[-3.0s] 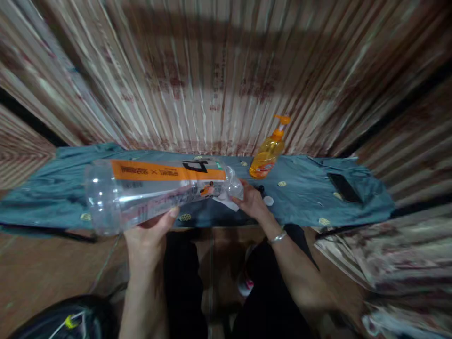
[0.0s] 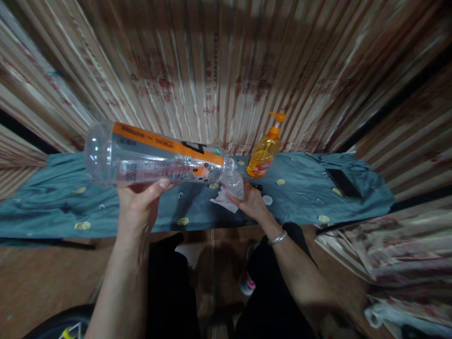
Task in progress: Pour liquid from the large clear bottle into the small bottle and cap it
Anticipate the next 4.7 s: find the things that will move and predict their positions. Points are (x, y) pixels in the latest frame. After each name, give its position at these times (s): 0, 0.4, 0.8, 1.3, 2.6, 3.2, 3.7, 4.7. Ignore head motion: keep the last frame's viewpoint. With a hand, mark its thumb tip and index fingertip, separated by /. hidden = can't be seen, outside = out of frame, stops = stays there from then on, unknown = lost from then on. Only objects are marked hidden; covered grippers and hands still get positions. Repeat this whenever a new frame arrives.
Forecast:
large clear bottle with orange label: (155, 159) (155, 155) (157, 150) (157, 148) (154, 154) (152, 153) (151, 151) (152, 149)
left hand: (173, 178)/(148, 150) (172, 175)/(154, 157) (174, 171)/(157, 155) (174, 170)/(155, 149) (175, 175)/(157, 160) (176, 174)/(148, 145) (176, 173)/(146, 145) (179, 173)/(142, 134)

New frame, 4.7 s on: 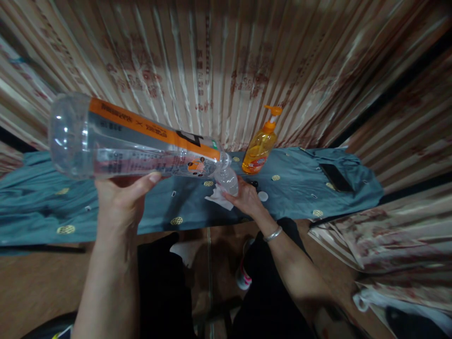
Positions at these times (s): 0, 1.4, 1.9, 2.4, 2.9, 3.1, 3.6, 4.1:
large clear bottle with orange label: (136, 146) (136, 145) (137, 144) (138, 143) (140, 143) (141, 142) (144, 141) (147, 135)
left hand: (168, 172)/(123, 129) (165, 174)/(126, 133) (169, 173)/(128, 134) (170, 173)/(128, 132) (172, 173)/(129, 132) (172, 172)/(137, 138) (175, 171)/(137, 130) (175, 168)/(141, 135)

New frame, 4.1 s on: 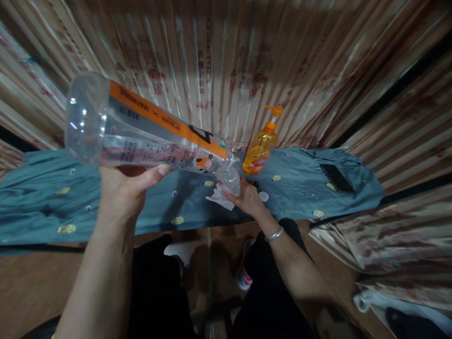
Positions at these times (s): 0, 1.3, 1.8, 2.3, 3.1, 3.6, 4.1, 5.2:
large clear bottle with orange label: (148, 135) (140, 132) (141, 132) (144, 129) (148, 126) (148, 125) (149, 121) (153, 112)
left hand: (177, 168)/(142, 135) (171, 170)/(144, 140) (173, 169)/(150, 145) (177, 171)/(151, 141) (176, 165)/(143, 135) (176, 163)/(145, 131) (178, 164)/(149, 139) (181, 161)/(145, 123)

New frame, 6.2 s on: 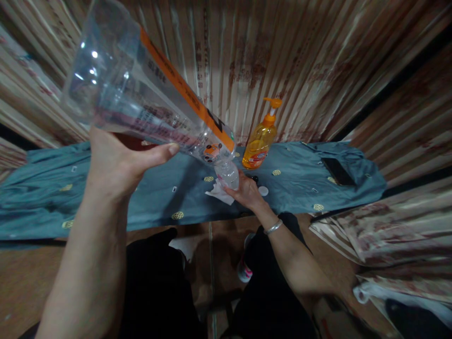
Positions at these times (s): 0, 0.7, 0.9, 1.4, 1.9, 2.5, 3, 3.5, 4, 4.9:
large clear bottle with orange label: (150, 94) (151, 90) (152, 88) (156, 85) (160, 80) (164, 79) (145, 111) (159, 162) (169, 164) (153, 167)
left hand: (187, 158)/(160, 118) (181, 142)/(151, 97) (182, 141)/(151, 97) (185, 137)/(159, 101) (190, 134)/(162, 95) (192, 126)/(170, 92) (169, 146)/(146, 130) (155, 171)/(150, 176) (160, 175)/(169, 172) (152, 181)/(168, 171)

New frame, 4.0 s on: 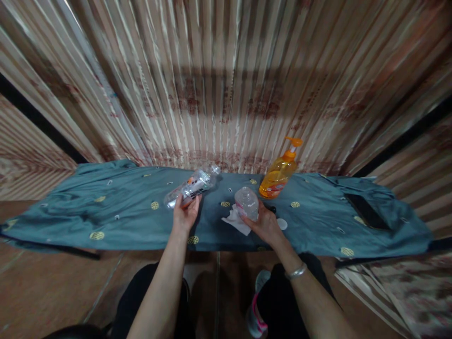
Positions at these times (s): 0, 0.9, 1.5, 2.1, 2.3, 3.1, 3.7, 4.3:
large clear bottle with orange label: (193, 186) (180, 188) stops
white bottle cap: (282, 224) (282, 224) (282, 224) (282, 224) (282, 224) (282, 224) (279, 222) (272, 221)
left hand: (183, 195)/(190, 192) (175, 201)/(190, 192) (176, 204)/(190, 196) (238, 224)/(223, 201) (249, 229)/(232, 196) (248, 221)/(237, 202) stops
right hand: (243, 215)/(249, 201) (245, 215)/(249, 202) (245, 216)/(250, 202) (242, 216)/(246, 200) (240, 216)/(246, 201) (283, 224)/(284, 214) (278, 225)/(279, 219) (268, 205)/(266, 201)

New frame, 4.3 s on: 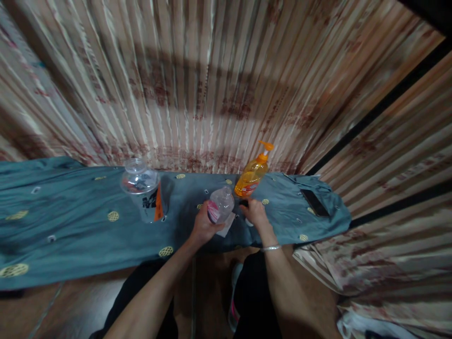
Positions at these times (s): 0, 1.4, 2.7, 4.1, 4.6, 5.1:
small clear bottle with pink label: (220, 205) (222, 208) (222, 208) (211, 203) (215, 206) (219, 209)
black bottle cap: (244, 203) (229, 193) (229, 193) (215, 185) (221, 191) (227, 196)
white paper tissue: (227, 225) (227, 225) (227, 225) (227, 225) (224, 220) (221, 190)
right hand: (243, 205)/(241, 201) (229, 201)/(221, 192) (229, 199)/(221, 189) (219, 224)/(223, 209) (224, 209)/(223, 210) (227, 189)/(219, 190)

